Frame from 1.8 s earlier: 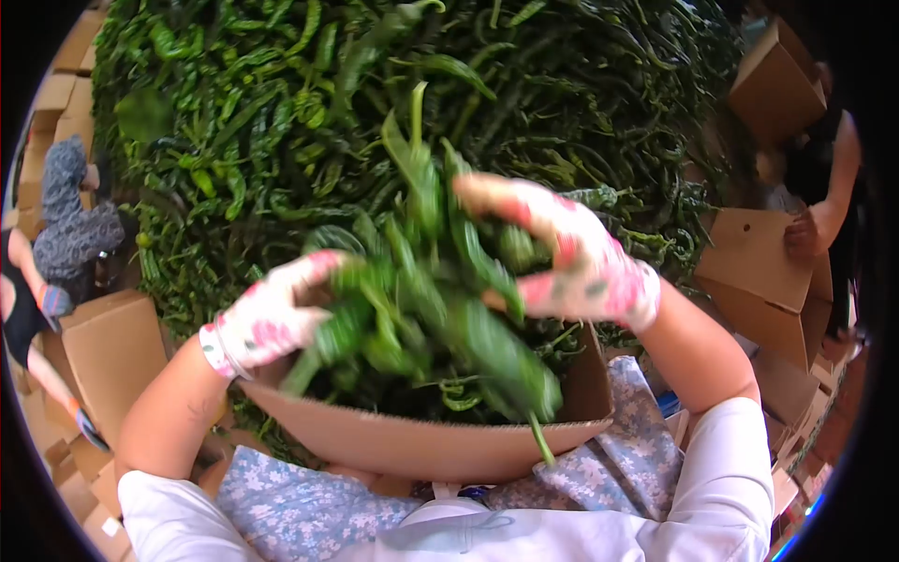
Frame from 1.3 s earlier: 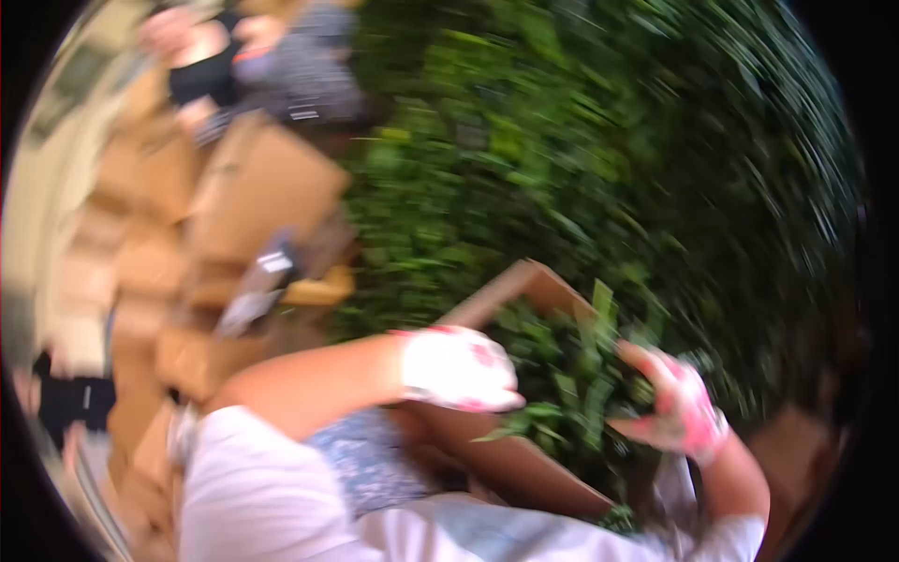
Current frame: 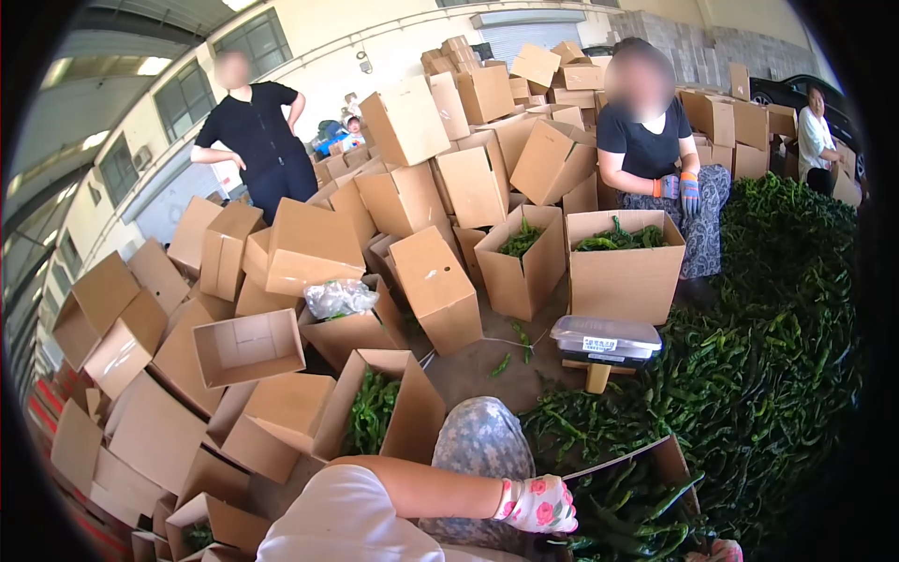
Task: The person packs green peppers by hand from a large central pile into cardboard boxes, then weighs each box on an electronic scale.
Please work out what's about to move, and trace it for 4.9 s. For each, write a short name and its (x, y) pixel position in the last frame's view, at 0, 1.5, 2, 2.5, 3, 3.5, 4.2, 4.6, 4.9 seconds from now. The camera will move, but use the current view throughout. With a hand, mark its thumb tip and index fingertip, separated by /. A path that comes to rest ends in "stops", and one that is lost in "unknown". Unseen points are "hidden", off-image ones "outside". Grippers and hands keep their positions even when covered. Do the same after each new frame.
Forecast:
cardboard box of green peppers: (639, 506) (635, 533) (637, 517) (643, 510) (678, 504) (654, 512) (647, 512) (652, 505) (653, 508)
left hand: (554, 526)/(555, 520) (555, 538)/(556, 532) (555, 541)/(555, 533) (556, 542)/(554, 536) (593, 526)/(593, 518) (599, 516)/(597, 514) outside (656, 453)/(671, 457) (665, 476)/(683, 481)
right hand: (694, 556)/(700, 553) (698, 561)/outside outside outside (755, 540)/(764, 535) (743, 509)/(751, 513) (738, 511)/(746, 519) stops

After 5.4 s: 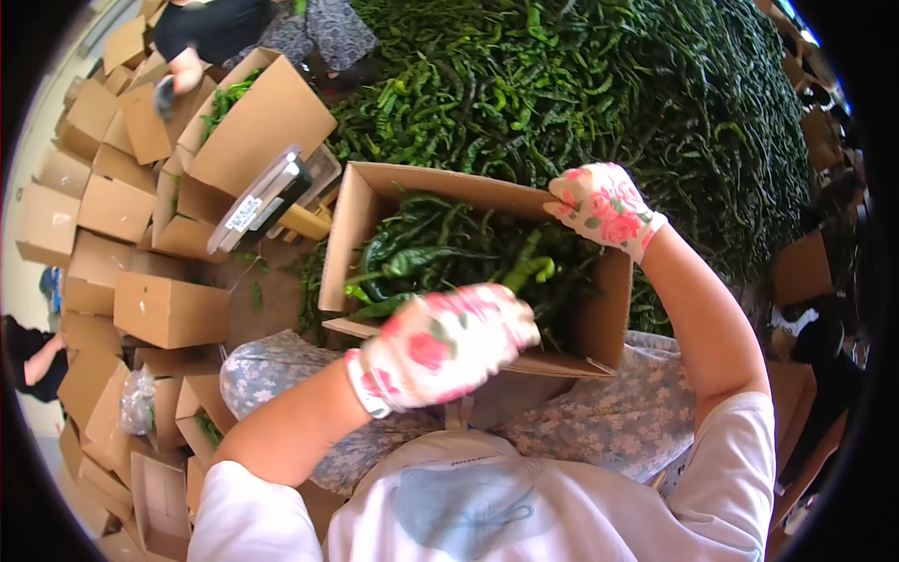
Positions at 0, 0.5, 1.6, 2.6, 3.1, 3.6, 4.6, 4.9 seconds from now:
cardboard box of green peppers: (478, 267) (474, 261) (492, 205) outside outside outside stops
left hand: (494, 342)/(512, 322) (328, 270)/(318, 279) (329, 275)/(318, 291) unknown
right hand: (553, 208)/(577, 205) (608, 221)/(610, 185) (677, 131)/(681, 131) outside/(152, 555) outside (172, 394)/(170, 381) (83, 335)/(70, 311) (67, 320)/(67, 291)

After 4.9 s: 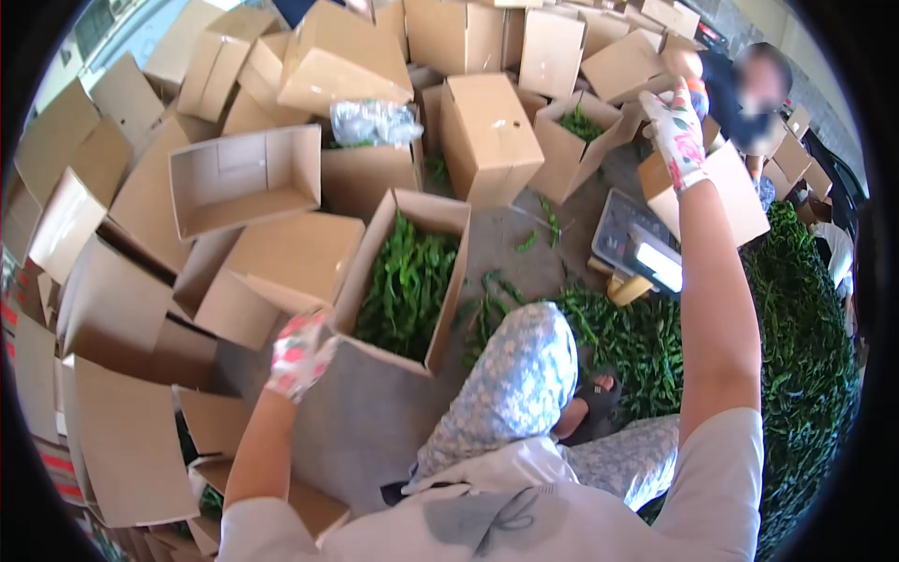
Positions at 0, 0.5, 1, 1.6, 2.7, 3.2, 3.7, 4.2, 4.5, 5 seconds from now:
cardboard box of green peppers: (405, 285) (381, 328) (368, 377) (710, 296) hidden hidden hidden outside stops
left hand: (333, 343)/(322, 317) (333, 408)/(335, 399) (286, 414)/(288, 427) (503, 138)/(488, 112) outside (615, 311)/(618, 306) (618, 311)/(619, 307) (471, 396)/(466, 394) (524, 347)/(519, 347) (551, 342)/(548, 341)
right hand: (638, 99)/(648, 95) (443, 320)/(442, 293) (439, 326)/(450, 330) unknown

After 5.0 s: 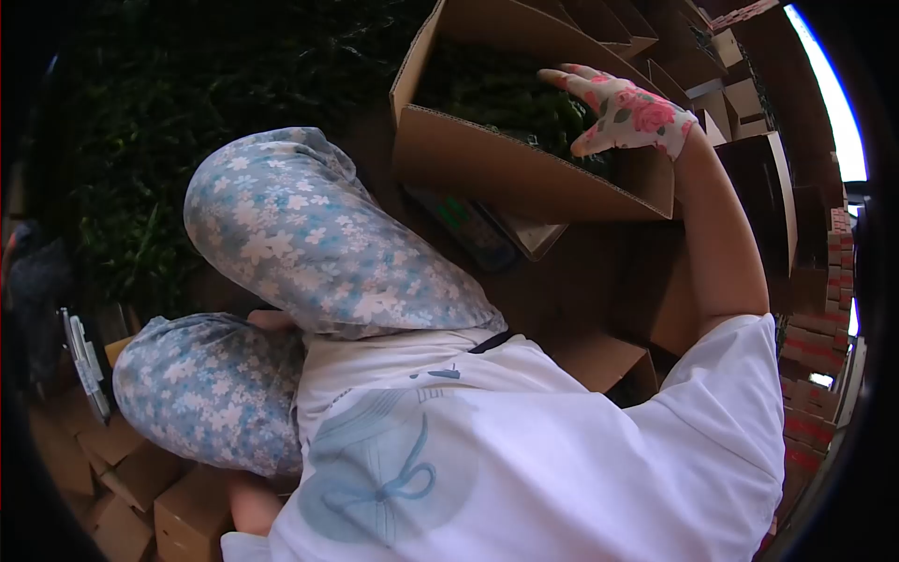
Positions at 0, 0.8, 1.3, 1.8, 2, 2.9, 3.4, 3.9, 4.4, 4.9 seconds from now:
plain brown cardboard box: (361, 539) (361, 539) (364, 543) (385, 448) (383, 463) (47, 356) (212, 41) (252, 99) (242, 86) (139, 153)
handful of green peppers: hidden hidden hidden hidden hidden (502, 124) (614, 60) outside hidden hidden
left hand: (230, 393)/(234, 388) (218, 416)/(218, 409) outside (353, 536)/(353, 547) (332, 530)/(335, 530) unknown
right hand: (582, 139)/(547, 68) (511, 151)/(477, 78) (385, 135)/(348, 79) (423, 120)/(390, 64) (476, 128)/(451, 65) (524, 141)/(489, 89) (644, 87)/(626, 36) outside (606, 158)/(586, 102) (335, 20)/(327, 7)

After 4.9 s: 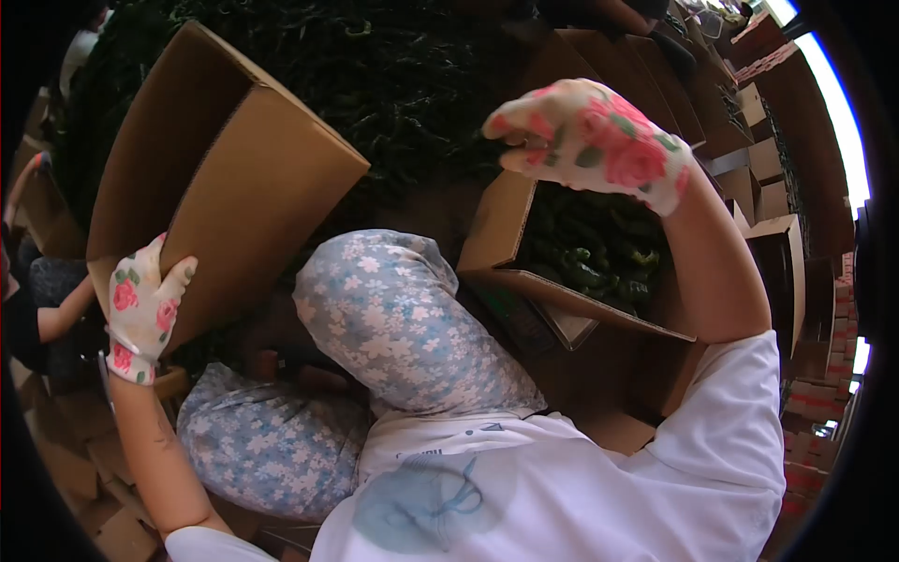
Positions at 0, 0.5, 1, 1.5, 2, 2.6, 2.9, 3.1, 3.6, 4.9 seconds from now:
cardboard box of green peppers: (579, 253) (579, 253) (579, 253) (579, 253) (579, 253) (572, 250) (585, 241) (587, 242) (712, 389) hidden
plain brown cardboard box: (222, 183) (197, 278) (191, 259) (201, 265) (198, 256) (213, 239) (214, 255) (213, 249) (211, 234) (247, 236)
handful of green peppers: hidden (405, 123) (393, 107) (671, 150) (604, 285) (586, 272) (613, 259) (642, 246) hidden hidden
left hand: (193, 258)/(182, 241) (183, 327)/(172, 318) (182, 293)/(175, 282) (187, 303)/(175, 278) (179, 283)/(168, 263) (189, 286)/(180, 260) (191, 290)/(185, 266) (185, 280)/(179, 255) (178, 250)/(174, 228) (211, 326)/(207, 320)
right hand: (514, 161)/(501, 136) (392, 136)/(425, 104) (398, 116)/(402, 107) (662, 177)/(650, 125) (669, 329)/(678, 294) (595, 331)/(604, 325) (606, 320)/(615, 312) (633, 307)/(641, 295) (790, 425)/(806, 398) (297, 333)/(250, 280)

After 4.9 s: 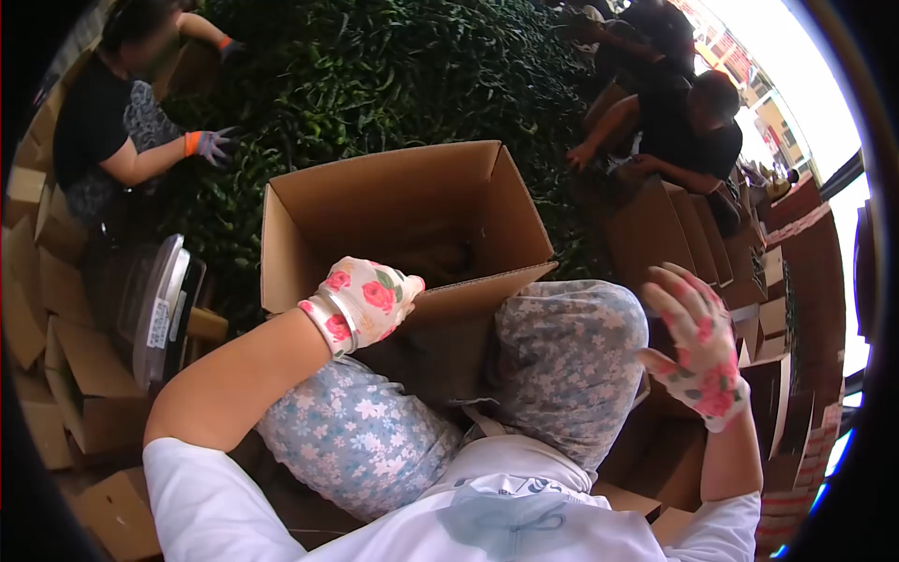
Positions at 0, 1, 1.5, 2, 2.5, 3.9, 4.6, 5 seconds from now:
plain brown cardboard box: (400, 236) (656, 373) stops
bunch of green peppers: hidden hidden (493, 239) (477, 223) (489, 195) hidden hidden hidden
left hand: (406, 300)/(399, 290) (409, 294)/(408, 277) (430, 235)/(420, 242) (460, 196)/(443, 218) (473, 182)/(473, 195) (535, 188)/(523, 188) (393, 242)/(391, 243) (427, 284)/(436, 294)
right hand: (653, 347)/(662, 290) (690, 409)/(692, 403) (572, 259)/(565, 273) (502, 215)/(492, 230) (505, 194)/(500, 199) (660, 410)/(652, 409) (541, 481)/(541, 477) (520, 353)/(523, 347)

